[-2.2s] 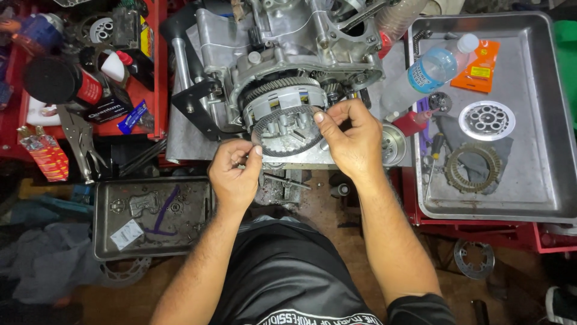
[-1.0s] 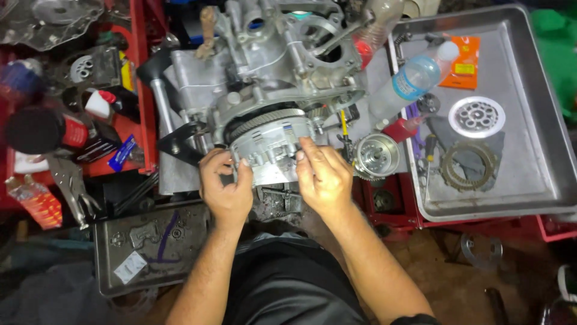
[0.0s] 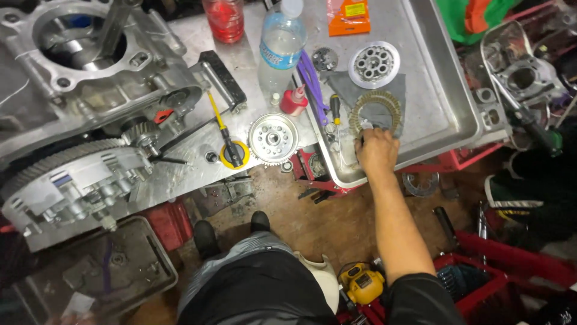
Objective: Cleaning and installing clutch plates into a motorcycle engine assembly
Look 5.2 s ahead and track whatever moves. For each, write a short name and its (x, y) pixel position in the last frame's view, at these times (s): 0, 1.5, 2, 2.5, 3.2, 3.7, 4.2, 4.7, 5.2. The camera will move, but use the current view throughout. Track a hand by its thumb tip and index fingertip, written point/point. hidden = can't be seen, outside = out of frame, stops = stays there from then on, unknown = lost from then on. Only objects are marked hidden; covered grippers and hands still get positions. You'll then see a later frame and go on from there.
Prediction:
olive tabbed clutch friction plate: (376, 116) (130, 294) (107, 283) (107, 202) (95, 196) (102, 191) hidden hidden hidden
right hand: (357, 142)/(366, 137) (207, 268)/(205, 254) (189, 259)/(184, 243) (181, 191)/(171, 170) (170, 189)/(155, 161) (179, 187)/(169, 151) (232, 174)/(229, 152) (361, 140)/(367, 131) (368, 133)/(378, 129)

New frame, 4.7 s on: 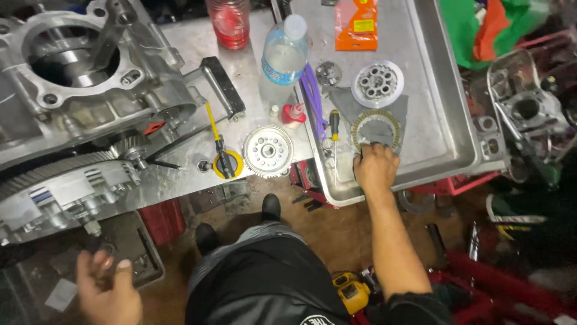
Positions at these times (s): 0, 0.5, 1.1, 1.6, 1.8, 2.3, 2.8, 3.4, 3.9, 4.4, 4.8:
grey-olive clutch plate ring: (376, 134) (378, 135) (329, 188) (345, 169) (383, 129) (284, 155) (101, 204) (91, 202) (104, 192) hidden hidden
left hand: (123, 262)/(86, 255) (169, 249)/(139, 236) (280, 222)/(262, 185) (239, 224)/(222, 200) (145, 240)/(115, 227) (49, 237)/(29, 225) (43, 234)/(19, 229) (23, 254)/(1, 245) (28, 234)/(6, 229) (31, 226)/(7, 233) (64, 247)/(27, 244)
right hand: (358, 157)/(364, 149) (365, 151)/(375, 148) (373, 194)/(356, 190) (366, 180)/(357, 174) (365, 150)/(369, 143) (235, 177)/(233, 162) (165, 170)/(163, 160) (160, 175)/(159, 165) (172, 164)/(171, 156) (160, 183)/(152, 168) (320, 147)/(331, 132)

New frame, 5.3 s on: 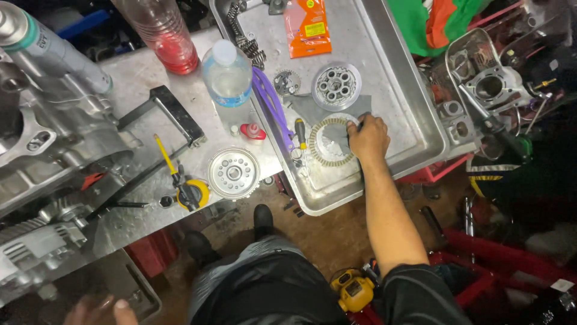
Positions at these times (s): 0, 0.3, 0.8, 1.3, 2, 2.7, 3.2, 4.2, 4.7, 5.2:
dark steel clutch plate: hidden (339, 133) (362, 129) (283, 219) (56, 306) (13, 289) (4, 284) hidden hidden hidden
yellow tabbed clutch friction plate: (334, 142) (334, 142) (334, 142) (334, 142) (334, 142) (334, 142) (334, 142) (330, 160) (358, 155) (250, 257)
grey cloth rag: (332, 116) (332, 116) (334, 115) (343, 121) stops
left hand: (119, 301)/(88, 298) (143, 289)/(105, 289) (176, 268)/(149, 256) (236, 262)/(229, 237) outside outside outside (80, 298)/(50, 301) (220, 260)/(203, 238) (249, 324)/(196, 270)
right hand: (351, 123)/(362, 121) (355, 123)/(362, 131) (377, 126)/(381, 123) (333, 198)/(329, 196) (85, 265)/(85, 258) (13, 268)/(32, 258) (6, 280)/(2, 278) (350, 159)/(360, 155) (374, 157)/(391, 144) (265, 232)/(257, 203)

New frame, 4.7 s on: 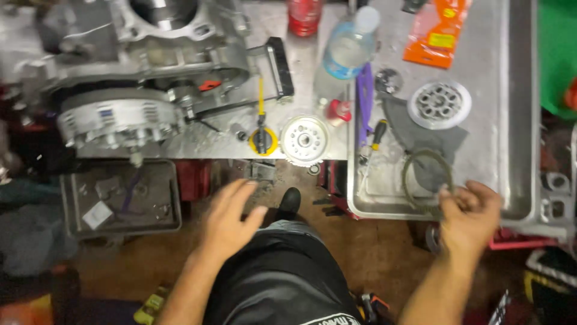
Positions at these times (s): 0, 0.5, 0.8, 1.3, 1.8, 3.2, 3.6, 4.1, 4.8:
yellow tabbed clutch friction plate: (427, 181) (289, 219) (239, 241) (185, 258) (140, 234) (156, 305) (151, 308) (149, 304) (150, 293)
yellow pump oil can: (262, 141) (262, 141) (262, 141) (262, 141) (264, 141) outside outside outside outside
left hand: (260, 210)/(254, 184) (264, 274)/(243, 205) (218, 294)/(198, 236) (156, 301)/(128, 258) (136, 277)/(86, 242) outside outside outside outside/(115, 316)
right hand: (443, 191)/(469, 185) (311, 206)/(314, 177) (257, 216)/(256, 189) (204, 235)/(204, 208) (261, 156)/(282, 126) outside outside outside outside

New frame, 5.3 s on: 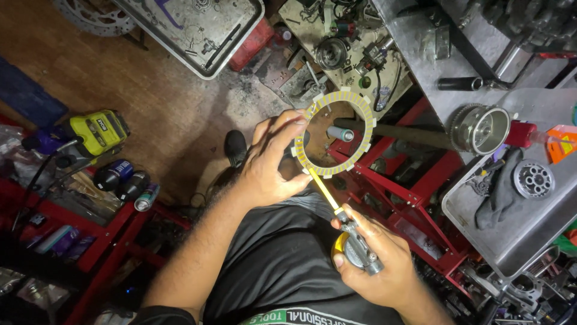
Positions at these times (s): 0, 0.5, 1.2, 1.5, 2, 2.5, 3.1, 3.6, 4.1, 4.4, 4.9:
yellow tabbed clutch friction plate: (334, 134) (334, 122) (344, 129) (360, 150) (358, 150) (352, 144) (352, 137) (353, 131) (349, 122) (350, 116) (376, 111)
yellow pump oil can: (353, 249) (369, 248) (407, 237) (408, 216) (406, 211) (411, 207) (417, 218) (412, 228) (403, 236) (402, 235) (455, 250)
left hand: (308, 175)/(302, 127) (312, 166)/(299, 114) (318, 170)/(312, 118) (331, 184)/(331, 138) (330, 184)/(331, 138) (324, 179)/(325, 132) (324, 170)/(325, 123) (326, 165)/(323, 117) (320, 161)/(316, 113) (326, 157)/(314, 105) (345, 158)/(322, 78)
right hand: (338, 252)/(350, 211) (349, 253)/(367, 217) (387, 236)/(410, 194) (383, 216)/(405, 171) (382, 211)/(405, 168) (389, 206)/(412, 177) (398, 215)/(420, 178) (392, 224)/(414, 189) (383, 233)/(398, 199) (381, 234)/(399, 195) (415, 242)/(460, 201)

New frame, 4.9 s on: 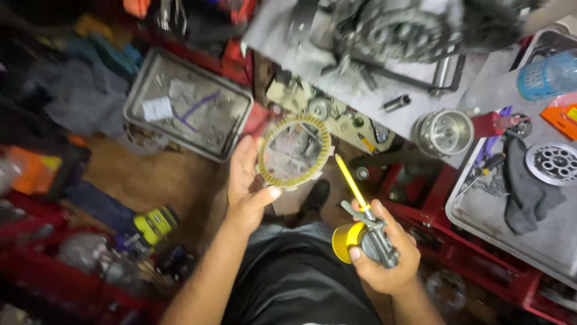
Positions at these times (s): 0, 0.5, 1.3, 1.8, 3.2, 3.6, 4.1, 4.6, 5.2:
yellow tabbed clutch friction plate: (294, 152) (326, 151) (355, 150) (351, 145) (337, 157) (334, 158) (331, 156) (325, 151) (322, 145)
yellow pump oil can: (363, 242) (383, 223) (392, 235) (389, 246) (400, 225) (402, 218) (397, 212) (383, 217) (378, 211)
left hand: (276, 191)/(250, 142) (301, 184)/(305, 152) (329, 184)/(334, 158) (327, 179)/(331, 153) (312, 188)/(320, 160) (309, 190)/(316, 161) (307, 189)/(315, 161) (300, 182)/(311, 157) (294, 176)/(308, 156)
right hand: (352, 247)/(377, 201) (368, 222)/(392, 187) (378, 241)/(391, 204) (374, 252)/(380, 217) (385, 229)/(402, 187) (387, 220)/(404, 181) (384, 212)/(402, 176) (372, 219)/(387, 185) (365, 213)/(381, 177)

